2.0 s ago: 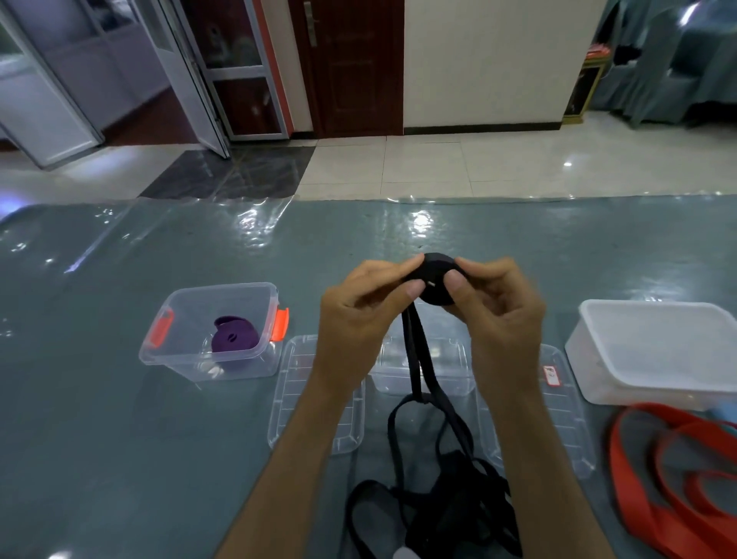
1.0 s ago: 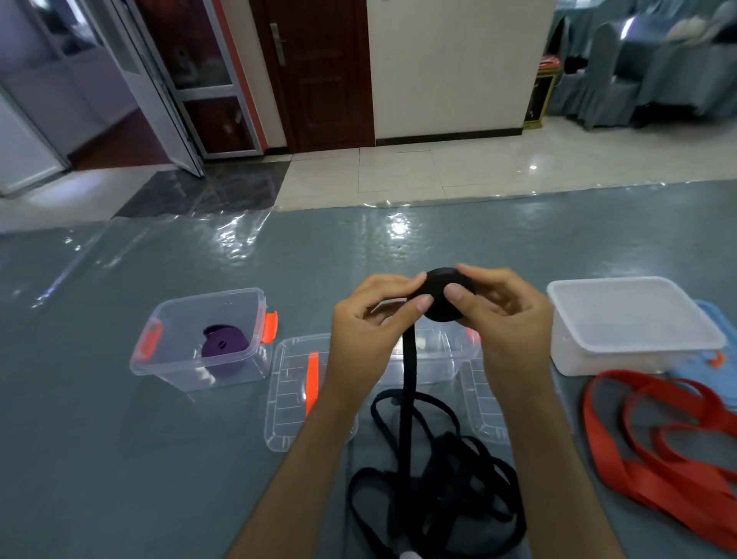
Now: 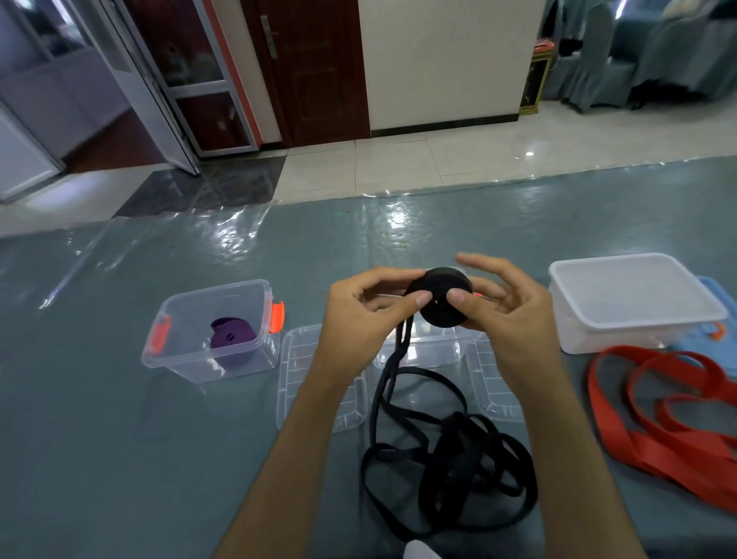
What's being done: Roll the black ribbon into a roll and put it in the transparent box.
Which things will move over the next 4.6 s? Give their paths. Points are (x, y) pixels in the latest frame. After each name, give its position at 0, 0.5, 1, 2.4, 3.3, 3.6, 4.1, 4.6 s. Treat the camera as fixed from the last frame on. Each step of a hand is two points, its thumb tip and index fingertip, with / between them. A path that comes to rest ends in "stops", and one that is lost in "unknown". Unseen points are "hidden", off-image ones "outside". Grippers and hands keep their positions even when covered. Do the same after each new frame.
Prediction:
narrow black ribbon: (440, 297) (432, 298) (434, 287) (419, 298) (422, 292) (420, 290) (418, 278) (416, 276)
left hand: (425, 292)/(423, 268) (413, 294)/(415, 270) (414, 291)/(416, 254) (404, 292)/(402, 258) (403, 287)/(401, 259) (403, 282)/(397, 255) (396, 272)/(394, 243) (394, 280)/(395, 244)
right hand: (450, 288)/(461, 258) (450, 288)/(458, 267) (455, 281)/(462, 265) (442, 289)/(459, 290) (438, 276)/(446, 251) (439, 279)/(452, 263) (440, 264)/(448, 234) (429, 272)/(443, 248)

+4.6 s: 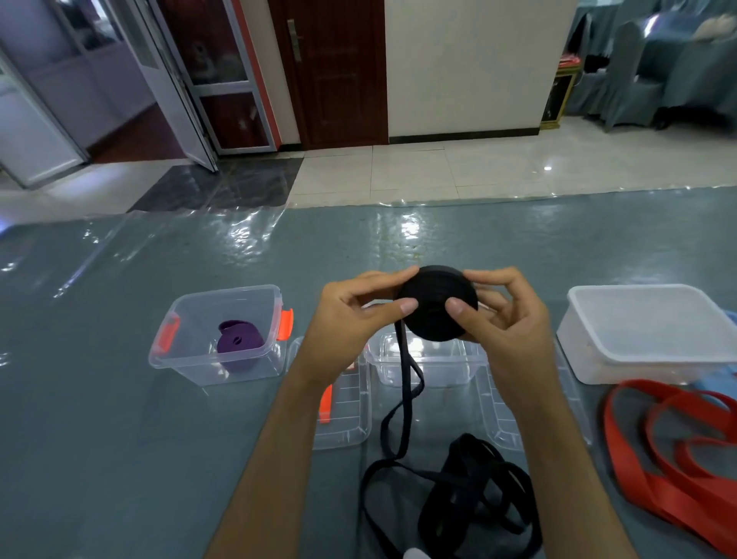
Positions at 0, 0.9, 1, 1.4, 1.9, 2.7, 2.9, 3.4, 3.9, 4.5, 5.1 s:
narrow black ribbon: (435, 303) (440, 310) (443, 309) (452, 326) (450, 321) (457, 321) (448, 327) (456, 314) (442, 323) (456, 314) (456, 312)
left hand: (412, 305)/(416, 268) (414, 290)/(413, 269) (415, 294)/(417, 272) (429, 307)/(427, 285) (428, 311)/(435, 276) (432, 305)/(438, 279) (431, 297)/(430, 284) (429, 303)/(437, 270) (425, 301)/(420, 264) (434, 300)/(435, 269) (425, 303)/(423, 284)
right hand: (450, 300)/(466, 275) (449, 305)/(474, 283) (452, 305)/(468, 261) (455, 317)/(461, 275) (457, 316)/(471, 273) (468, 311)/(478, 282) (456, 317)/(473, 283) (469, 306)/(478, 264) (457, 314)/(474, 287) (469, 303)/(483, 267) (467, 301)/(484, 258)

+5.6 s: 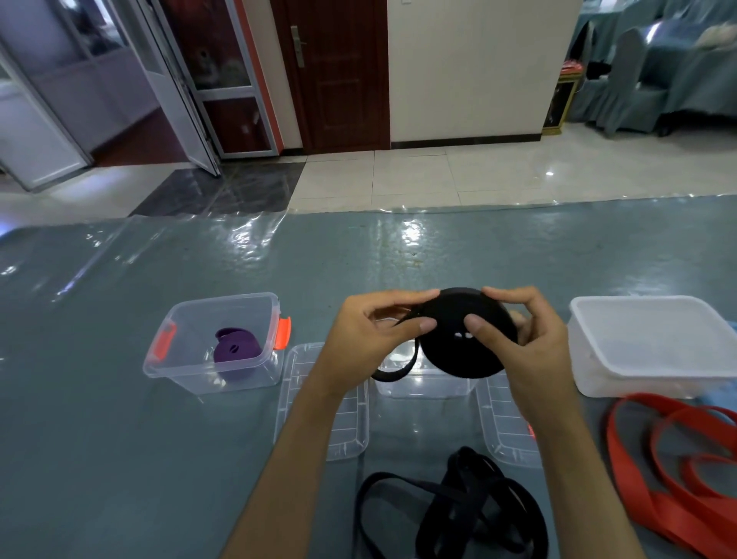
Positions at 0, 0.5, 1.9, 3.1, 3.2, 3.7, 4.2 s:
narrow black ribbon: (462, 332) (455, 347) (467, 347) (426, 341) (425, 344) (421, 356) (424, 354)
left hand: (433, 321)/(435, 286) (423, 329)/(420, 299) (429, 344)/(419, 332) (407, 342)/(402, 332) (406, 347)/(402, 337) (402, 356)/(402, 349) (405, 342)/(411, 341)
right hand: (472, 314)/(487, 292) (455, 334)/(474, 292) (474, 329)/(501, 315) (443, 341)/(438, 338) (441, 345)/(437, 344) (435, 357)/(441, 362) (447, 336)/(446, 324)

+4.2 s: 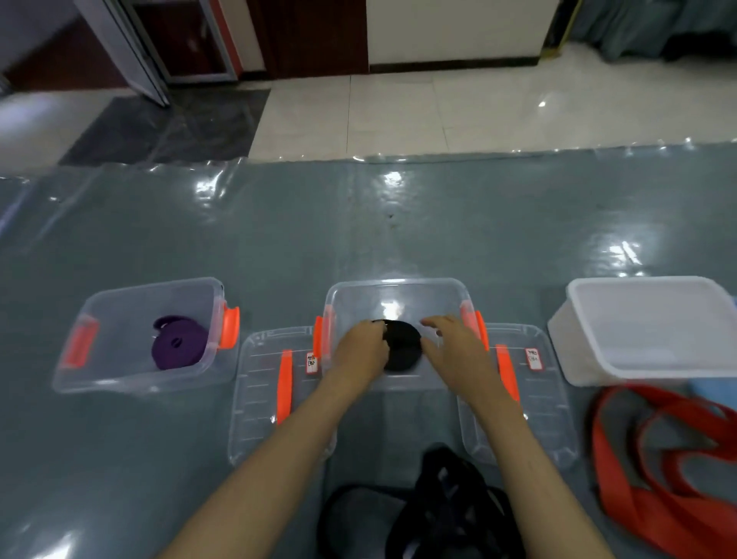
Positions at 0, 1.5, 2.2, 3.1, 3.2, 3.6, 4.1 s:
wide black ribbon: (443, 511) (423, 485) (369, 390) (384, 361) (388, 370) (412, 393) (408, 367)
left hand: (375, 341)/(382, 338) (316, 433)/(294, 423) (333, 340)/(324, 316) (380, 352)/(364, 351) (391, 373)/(376, 352) (412, 413)/(398, 375) (394, 405)/(387, 379)
right hand: (424, 339)/(423, 322) (452, 496)/(422, 463) (306, 431)/(330, 331) (389, 337)/(378, 315) (396, 344)/(387, 326) (445, 374)/(438, 385) (431, 384)/(428, 383)

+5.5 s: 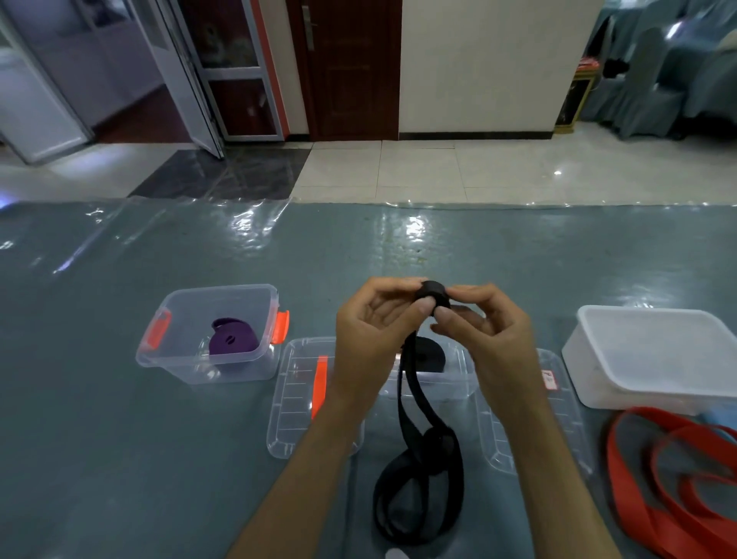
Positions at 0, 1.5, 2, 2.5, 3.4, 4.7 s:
wide black ribbon: (428, 302) (442, 336) (462, 356) (479, 347) (477, 355) (470, 376)
left hand: (424, 305)/(416, 285) (435, 325)/(432, 306) (449, 348)/(448, 326) (459, 351)/(458, 322) (460, 359)/(462, 337) (457, 369)/(454, 336)
right hand: (442, 308)/(447, 295) (460, 351)/(469, 351) (475, 366)/(489, 349) (501, 359)/(514, 327) (499, 367)/(511, 340) (486, 378)/(510, 373)

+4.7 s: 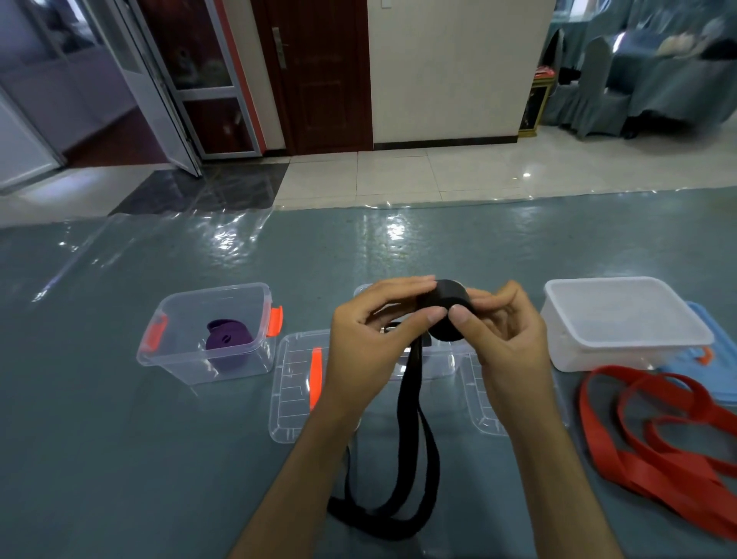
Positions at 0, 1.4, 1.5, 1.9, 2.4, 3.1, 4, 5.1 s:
wide black ribbon: (444, 310) (435, 303) (432, 313) (426, 314) (429, 318) (429, 305) (422, 288) (414, 274)
left hand: (433, 307)/(429, 281) (413, 310)/(415, 280) (417, 312)/(419, 286) (410, 314)/(413, 286) (414, 313)/(411, 292) (414, 301)/(412, 278) (399, 290)/(399, 266) (395, 277)/(393, 255)
right hand: (455, 305)/(476, 306) (458, 304)/(467, 273) (447, 314)/(457, 301) (435, 314)/(456, 305) (443, 319)/(460, 305) (445, 303)/(461, 296) (438, 288)/(452, 261) (427, 262)/(436, 244)

